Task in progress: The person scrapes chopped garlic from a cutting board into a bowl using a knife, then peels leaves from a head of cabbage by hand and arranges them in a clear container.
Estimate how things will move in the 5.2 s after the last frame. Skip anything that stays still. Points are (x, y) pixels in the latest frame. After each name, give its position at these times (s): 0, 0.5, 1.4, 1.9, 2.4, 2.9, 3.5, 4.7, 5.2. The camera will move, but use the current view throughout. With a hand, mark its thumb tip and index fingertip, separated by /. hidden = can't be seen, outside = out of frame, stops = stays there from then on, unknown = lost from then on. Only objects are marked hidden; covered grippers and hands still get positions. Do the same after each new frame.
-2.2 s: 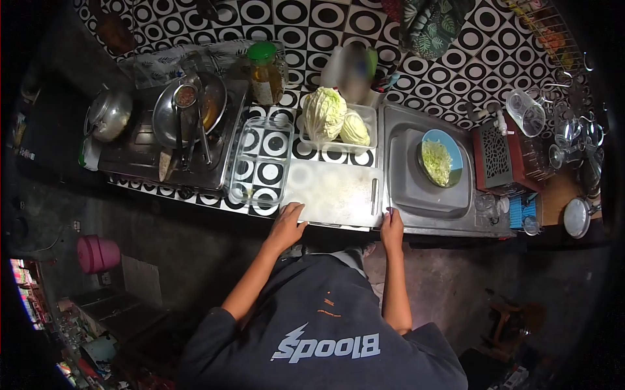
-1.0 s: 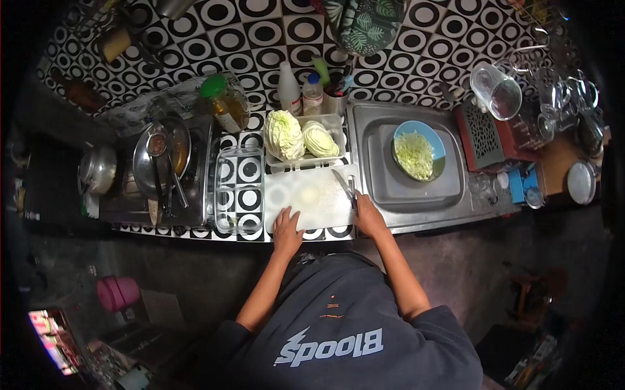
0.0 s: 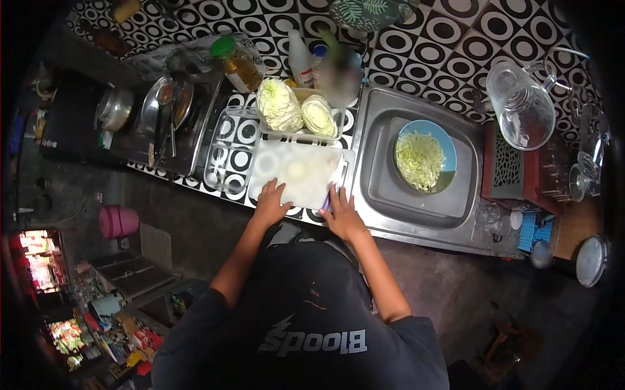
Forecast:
large napa cabbage head: (279, 105) (279, 105) (278, 104) (280, 106) (285, 109) (283, 93) (274, 140) (273, 160) (274, 162)
left hand: (290, 204)/(282, 184) (261, 177)/(262, 163) (249, 121)/(247, 97) (260, 125)/(256, 95) (273, 131)/(263, 95) (275, 118)/(261, 82) (258, 173)/(239, 118) (273, 186)/(249, 143) (263, 181)/(260, 144)
right hand: (320, 212)/(333, 185) (283, 200)/(290, 173) (260, 118)/(293, 82) (260, 120)/(287, 83) (259, 127)/(291, 89) (258, 106)/(279, 75) (241, 155)/(268, 127) (267, 188)/(289, 134) (269, 178)/(278, 142)

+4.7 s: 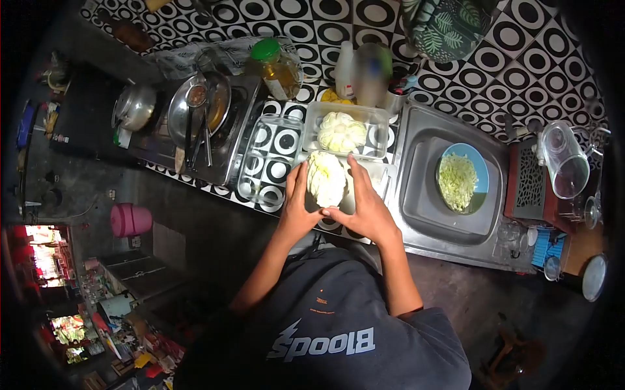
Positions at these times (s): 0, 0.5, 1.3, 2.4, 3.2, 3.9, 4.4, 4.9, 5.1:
large napa cabbage head: (327, 179) (329, 185) (333, 190) (321, 182) (323, 184) (325, 181) (333, 182) (340, 190) (341, 191)
left hand: (326, 207)/(305, 161) (320, 202)/(321, 165) (323, 200)/(327, 172) (316, 193)/(316, 171) (314, 191)/(316, 168) (313, 191)/(312, 173) (335, 198)/(331, 176) (337, 203)/(333, 188) (337, 204)/(334, 191)
right hand: (328, 211)/(353, 157) (332, 202)/(343, 164) (342, 203)/(347, 173) (325, 167)/(342, 139) (334, 206)/(348, 176) (343, 187)/(356, 158) (350, 186)/(352, 156) (357, 183)/(355, 152) (355, 184)/(355, 151)

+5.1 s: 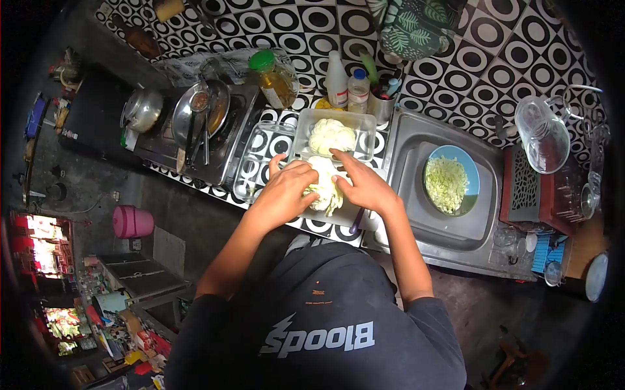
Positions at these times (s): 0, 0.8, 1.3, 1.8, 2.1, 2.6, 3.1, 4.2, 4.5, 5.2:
large napa cabbage head: (321, 185) (319, 181) (313, 176) (303, 177) (300, 177) (305, 181) (306, 177) stops
napa cabbage leaf: hidden hidden hidden hidden hidden (331, 194) (337, 181) (334, 182) (340, 178) (345, 168)
left hand: (316, 197)/(313, 183) (314, 190)/(307, 178) (304, 189)/(300, 176) (298, 189)/(297, 178) (291, 192)/(289, 180) (292, 192)/(292, 178) (300, 194)/(301, 169) (314, 196)/(316, 156) (313, 196)/(318, 158) (306, 200)/(312, 157)
right hand: (335, 179)/(336, 149) (344, 185)/(350, 177) (344, 176)/(347, 163) (323, 174)/(330, 167) (324, 169)/(333, 168) (315, 204)/(338, 182) (336, 200)/(344, 186) (338, 203)/(339, 181) (344, 199)/(346, 181) (352, 183)/(354, 178)

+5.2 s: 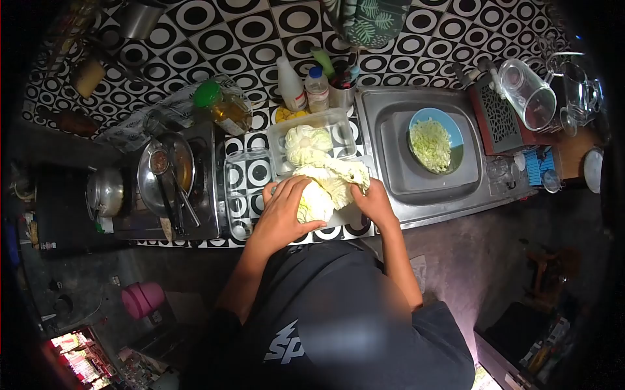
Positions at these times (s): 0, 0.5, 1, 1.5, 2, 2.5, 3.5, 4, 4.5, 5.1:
large napa cabbage head: (313, 200) (311, 198) (307, 202) (314, 203) (309, 203) (314, 197) (292, 206) (281, 204) (273, 205) (271, 204)
napa cabbage leaf: (340, 174) (343, 174) (337, 189) (343, 201) (342, 193) (351, 188) (359, 187) (358, 188) (358, 189) (366, 188)
left hand: (322, 224)/(309, 180) (325, 213)/(294, 184) (321, 206)/(283, 196) (328, 209)/(289, 195) (319, 214)/(284, 192) (330, 201)/(293, 175) (296, 205)/(258, 202) (267, 201)/(243, 205) (252, 200)/(237, 200) (249, 202)/(233, 200)
right hand: (353, 185)/(351, 179) (352, 187)/(348, 181) (349, 223)/(337, 196) (335, 203)/(327, 155) (349, 183)/(337, 168) (367, 183)/(358, 171) (380, 183)/(375, 172) (381, 186)/(384, 170) (385, 191)/(395, 165) (323, 210)/(314, 179)

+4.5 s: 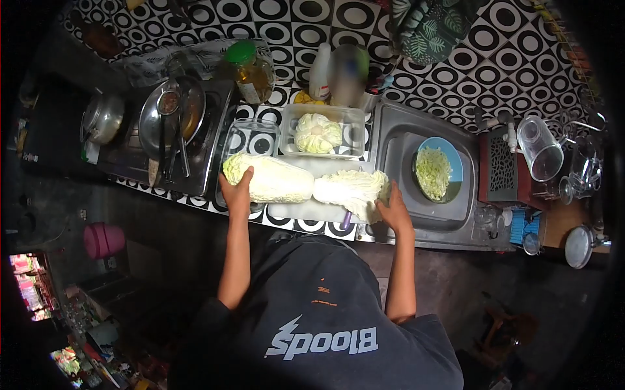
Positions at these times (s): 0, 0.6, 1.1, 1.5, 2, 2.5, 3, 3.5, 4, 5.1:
large napa cabbage head: (269, 179) (266, 179) (265, 179) (267, 178) (266, 177) (268, 181) (275, 180) (219, 163) (226, 144) (252, 117)
napa cabbage leaf: (353, 191) (364, 192) (362, 191) (364, 188) (362, 189) (355, 200) (361, 198) (326, 179) (316, 192) (312, 193)
left hand: (251, 167)/(235, 163) (246, 169)/(229, 163) (253, 185)/(238, 174) (267, 191)/(242, 180) (262, 185)/(248, 179) (248, 188)/(252, 179) (239, 186)/(251, 169) (181, 174)/(198, 155) (188, 146)/(207, 134) (220, 117)/(231, 112)
right hand: (378, 201)/(395, 180) (314, 200)/(315, 168) (309, 203)/(311, 172) (317, 197)/(311, 169) (317, 194)/(313, 173) (325, 190)/(323, 182) (369, 196)/(374, 189) (360, 159)/(362, 159) (350, 196)/(360, 185) (336, 121)/(350, 106)

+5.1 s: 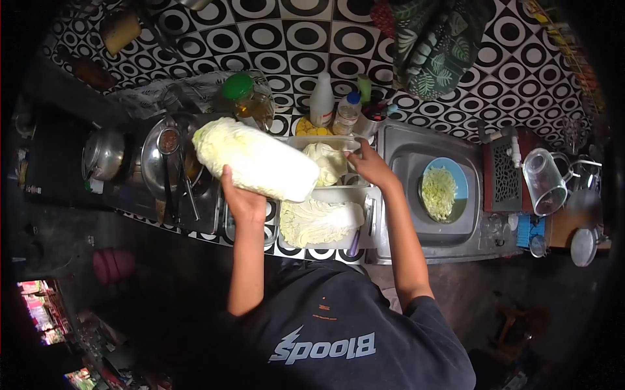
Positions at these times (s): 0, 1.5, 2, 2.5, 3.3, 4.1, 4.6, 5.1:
large napa cabbage head: (256, 161) (244, 179) (256, 172) (272, 146) (310, 139) (320, 146) (322, 157) (323, 161)
small cabbage piece: (327, 163) (324, 164) (349, 164) (354, 165) (363, 161) stops
left hand: (224, 166)/(234, 154) (213, 186)/(226, 172) (223, 176)/(237, 163) (245, 149)/(254, 140) (319, 147)/(287, 130) (328, 165)/(299, 136) (322, 183)/(291, 160) (314, 202)/(292, 186)
right hand: (341, 156)/(354, 136) (317, 157)/(343, 151) (346, 151)/(371, 156) (350, 155)/(369, 150) (334, 171)/(333, 134) (337, 161)/(339, 148) (368, 210)/(368, 193) (354, 214)/(360, 197)

